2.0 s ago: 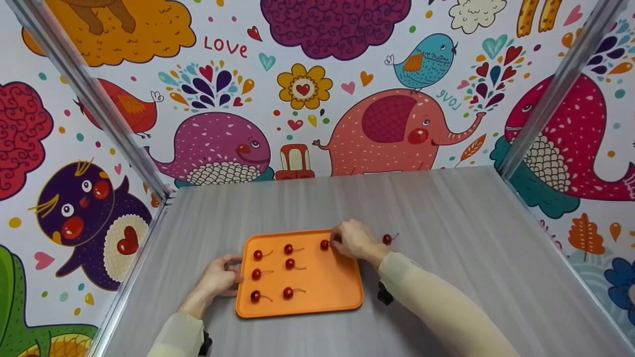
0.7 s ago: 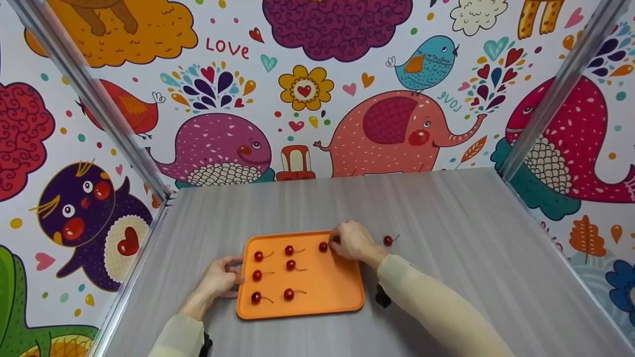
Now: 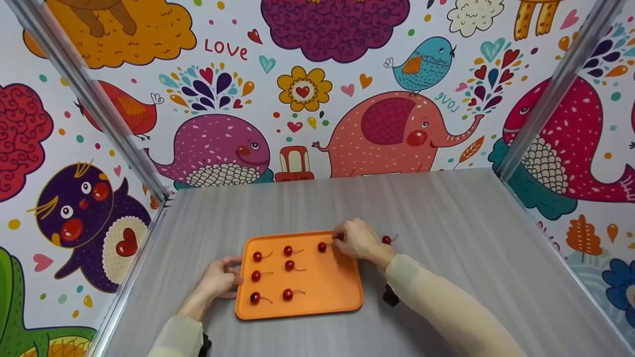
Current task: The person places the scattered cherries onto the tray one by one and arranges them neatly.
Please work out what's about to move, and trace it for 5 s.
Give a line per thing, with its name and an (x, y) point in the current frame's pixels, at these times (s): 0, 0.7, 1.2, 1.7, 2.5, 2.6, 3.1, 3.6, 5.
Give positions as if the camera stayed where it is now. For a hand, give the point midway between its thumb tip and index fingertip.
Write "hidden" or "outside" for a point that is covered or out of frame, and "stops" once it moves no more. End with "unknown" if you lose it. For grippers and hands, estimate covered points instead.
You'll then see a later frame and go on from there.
red cherry with stem: (386, 240) (386, 240) (386, 240) (386, 240) (386, 242) (385, 241) (382, 241) (386, 238) (353, 247)
right hand: (331, 244) (355, 239) (383, 237) (395, 245) (391, 246) (392, 246) (388, 248) (392, 246) (358, 253)

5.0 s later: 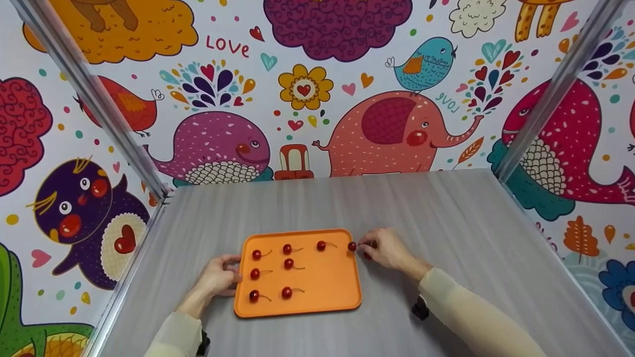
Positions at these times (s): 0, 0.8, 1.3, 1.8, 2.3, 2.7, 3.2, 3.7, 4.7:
red cherry with stem: (352, 246) (326, 257) stops
right hand: (357, 252) (333, 259) (327, 266) (328, 266) (330, 265) (335, 261) (349, 253) (372, 251) (370, 267)

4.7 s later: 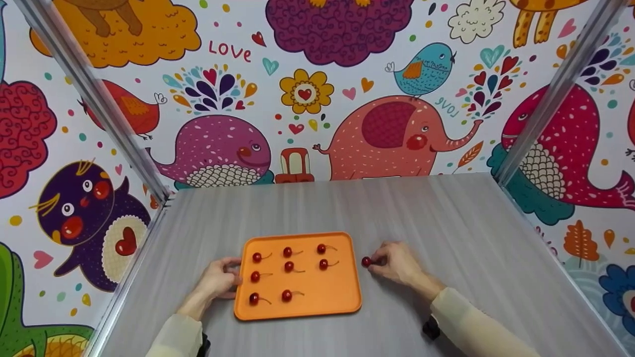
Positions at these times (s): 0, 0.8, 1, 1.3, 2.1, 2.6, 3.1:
red cherry with stem: (366, 262) (363, 261) (358, 261) (345, 266) (325, 282) (325, 288) (326, 289)
right hand: (370, 270) (370, 268) (364, 269) (351, 272) (331, 285) (329, 291) (330, 292)

